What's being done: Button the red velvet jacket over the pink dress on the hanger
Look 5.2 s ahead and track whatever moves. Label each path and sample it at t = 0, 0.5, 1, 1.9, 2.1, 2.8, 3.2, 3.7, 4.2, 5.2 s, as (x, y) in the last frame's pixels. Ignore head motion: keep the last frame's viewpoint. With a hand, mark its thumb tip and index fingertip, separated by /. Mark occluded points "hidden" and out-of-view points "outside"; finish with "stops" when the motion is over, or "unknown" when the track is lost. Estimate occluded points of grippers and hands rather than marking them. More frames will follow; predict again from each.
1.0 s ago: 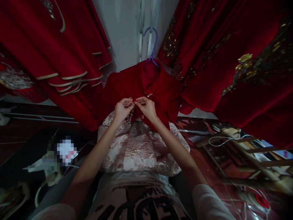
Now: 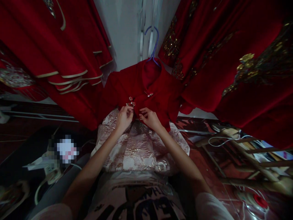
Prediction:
left hand: (131, 112)/(133, 109) (136, 117)/(130, 106) (132, 109)/(129, 106) (133, 107)/(132, 108) (134, 109)/(133, 108) (128, 111)/(130, 108) (132, 111)/(133, 110) (132, 111)/(133, 110) (132, 112)/(133, 110) (132, 104)/(132, 102)
right hand: (140, 114)/(139, 111) (142, 120)/(142, 117) (140, 115)/(140, 114) (135, 108)/(134, 106) (135, 107)/(133, 106) (136, 111)/(136, 108) (141, 112)/(140, 109) (141, 114)/(139, 111) (138, 117)/(136, 113) (143, 117)/(142, 114)

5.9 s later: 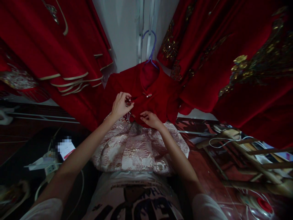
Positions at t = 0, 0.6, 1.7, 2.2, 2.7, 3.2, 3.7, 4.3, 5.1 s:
red velvet jacket: (141, 95) (144, 86) (145, 89) (146, 88) (147, 89) (147, 91) (147, 90) (142, 99) (143, 77)
left hand: (132, 103)/(131, 97) (149, 96)/(147, 94) (145, 95)/(144, 92) (148, 96)/(148, 94) (148, 96)/(147, 95) (147, 95)/(146, 95) (146, 94)/(145, 96) (140, 89)/(143, 88) (126, 77)/(120, 64)
right hand: (141, 118)/(140, 115) (142, 117)/(140, 114) (144, 113)/(143, 109) (147, 110)/(145, 108) (147, 110)/(145, 108) (146, 110)/(145, 109) (147, 110)/(145, 109) (143, 83)/(154, 82) (169, 78)/(177, 80)

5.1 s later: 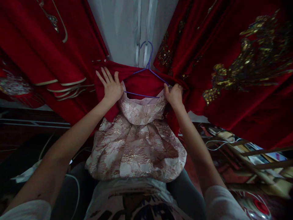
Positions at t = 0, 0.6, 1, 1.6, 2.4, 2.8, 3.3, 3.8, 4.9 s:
red velvet jacket: (141, 84) (142, 92) (110, 114) stops
left hand: (125, 83)/(119, 71) (108, 84)/(111, 86) (109, 81)/(114, 80) (106, 88)/(105, 88) (144, 109)/(144, 110) (143, 111)/(143, 112) (147, 110)/(147, 112) (109, 87)/(112, 88) (113, 81)/(114, 83)
right hand: (166, 84)/(173, 86) (175, 84)/(175, 96) (173, 89)/(172, 90) (183, 92)/(182, 93) (175, 99)/(175, 99) (187, 99)/(186, 99) (179, 89)/(178, 90) (172, 84)/(172, 83) (171, 83)/(170, 84)

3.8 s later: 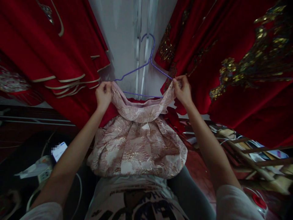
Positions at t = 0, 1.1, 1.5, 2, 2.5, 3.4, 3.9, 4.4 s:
left hand: (109, 84)/(112, 85) (112, 78)/(114, 80) (112, 78)/(116, 83) (113, 106)/(113, 103) (112, 112)/(113, 105) (115, 99)/(116, 95) (116, 106)/(117, 105) (115, 106)/(117, 101)
right hand: (174, 80)/(174, 80) (173, 80)/(173, 80) (175, 78)/(175, 79) (176, 73)/(176, 77) stops

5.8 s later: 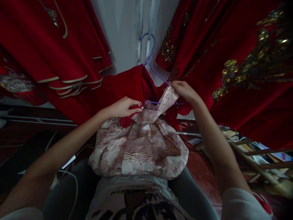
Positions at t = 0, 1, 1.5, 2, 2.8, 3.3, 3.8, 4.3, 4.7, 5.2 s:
red velvet jacket: (132, 87) (145, 86) (145, 86) (143, 86) (140, 89) (141, 89) (141, 89) (141, 89) (141, 93) (141, 95)
pink brocade dress: (139, 138) (139, 151) stops
left hand: (143, 109)/(141, 111) (135, 86)/(132, 85) (139, 90)/(136, 88) (140, 96)/(139, 95) (146, 101)/(143, 97) (144, 101)/(144, 98) (146, 102)/(146, 101) (147, 102)/(147, 103) (139, 101)/(144, 102) (139, 112)/(139, 111)
right hand: (168, 80)/(171, 89) (189, 84)/(191, 80) (169, 98)/(172, 95) (153, 101)/(156, 94) (149, 105)/(153, 97) (149, 99)/(152, 97) (149, 100)/(150, 98) (149, 101)/(149, 96) (149, 111)/(153, 102) (153, 116)/(151, 112)

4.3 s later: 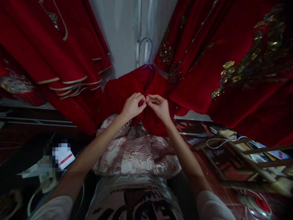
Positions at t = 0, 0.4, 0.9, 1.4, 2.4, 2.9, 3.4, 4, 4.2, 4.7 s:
red velvet jacket: (140, 89) (140, 93) (139, 95) stops
left hand: (145, 103)/(146, 103) (137, 101)/(142, 102) (138, 112)/(138, 111) (138, 114)/(136, 113) (129, 105)/(129, 106) (129, 108)/(128, 105) (129, 109)/(129, 106) (130, 116)/(132, 112) (133, 121)/(132, 112) (134, 123)/(133, 115)
right hand: (147, 101)/(147, 96) (147, 111)/(151, 102) (151, 115)/(149, 112) (138, 121)/(141, 115) (136, 110)/(135, 108) (132, 108)/(129, 106) (132, 107)/(130, 105) (140, 115)/(138, 112) (142, 118)/(140, 116) (140, 123)/(139, 119)

